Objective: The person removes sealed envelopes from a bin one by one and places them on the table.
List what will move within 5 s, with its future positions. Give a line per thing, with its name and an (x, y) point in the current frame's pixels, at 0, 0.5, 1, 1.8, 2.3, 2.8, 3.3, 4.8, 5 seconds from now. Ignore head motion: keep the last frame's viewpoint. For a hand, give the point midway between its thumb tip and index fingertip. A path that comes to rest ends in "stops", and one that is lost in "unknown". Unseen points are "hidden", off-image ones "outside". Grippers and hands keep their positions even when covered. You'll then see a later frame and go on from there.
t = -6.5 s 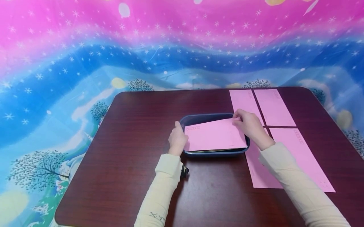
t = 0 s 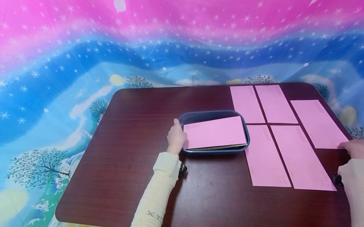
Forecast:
left hand: (182, 127) (182, 127) (181, 127) (182, 127) (181, 126) (194, 122) (200, 134) (196, 124) (192, 126)

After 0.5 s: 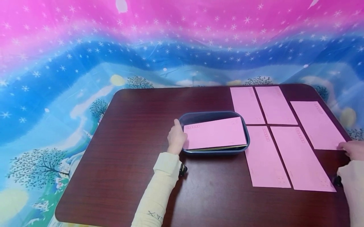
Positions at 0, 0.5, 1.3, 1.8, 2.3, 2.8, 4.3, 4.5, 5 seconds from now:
left hand: (182, 128) (182, 127) (182, 128) (182, 127) (194, 123) (200, 135) (196, 125) (193, 126) (187, 123)

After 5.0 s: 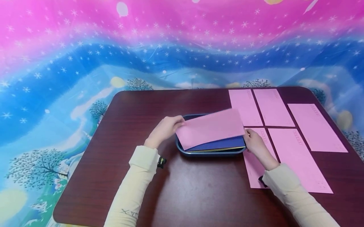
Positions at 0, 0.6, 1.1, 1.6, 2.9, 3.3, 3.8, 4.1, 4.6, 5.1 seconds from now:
pink envelope: (209, 129) (177, 96) (166, 111) (169, 110) stops
dark blue envelope: (219, 144) (219, 144) (219, 144) (219, 144) (219, 144) (219, 144) (219, 144) (219, 144) (214, 136) (215, 136)
left hand: (186, 124) (166, 113) (156, 121) (163, 124) (163, 124) (162, 119) (186, 115) (197, 128) (199, 132) (200, 132)

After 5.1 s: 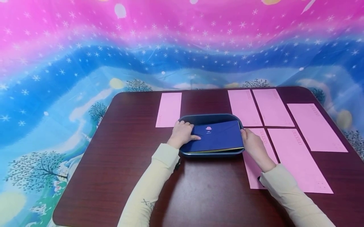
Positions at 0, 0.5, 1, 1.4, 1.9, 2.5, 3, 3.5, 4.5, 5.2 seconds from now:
dark blue envelope: (213, 137) (213, 137) (213, 136) (211, 135) (210, 133) (199, 113) (165, 121) (156, 145) (161, 155) (162, 155)
left hand: (199, 133) (198, 133) (199, 132) (198, 128) (194, 123) (176, 116) (153, 133) (144, 157) (149, 165) (151, 166)

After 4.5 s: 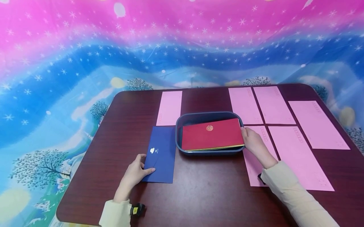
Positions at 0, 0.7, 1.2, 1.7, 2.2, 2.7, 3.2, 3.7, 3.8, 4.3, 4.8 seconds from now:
dark blue envelope: (160, 153) (161, 153) (162, 153) (162, 153) (164, 141) stops
left hand: (150, 163) (151, 164) (153, 164) (153, 162) (169, 142) (192, 133) (201, 132) (202, 135) (202, 136) (202, 135) (196, 129)

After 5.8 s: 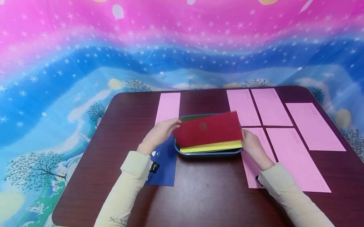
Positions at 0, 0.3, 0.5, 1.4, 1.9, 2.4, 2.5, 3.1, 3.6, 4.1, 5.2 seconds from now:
red envelope with gold emblem: (208, 130) (190, 105) (166, 99) (137, 118) (140, 115) (142, 113) (142, 113) (144, 110) stops
left hand: (182, 126) (167, 115) (151, 114) (130, 127) (135, 127) (140, 127) (141, 128) (146, 127) (146, 126) (153, 119) (199, 138)

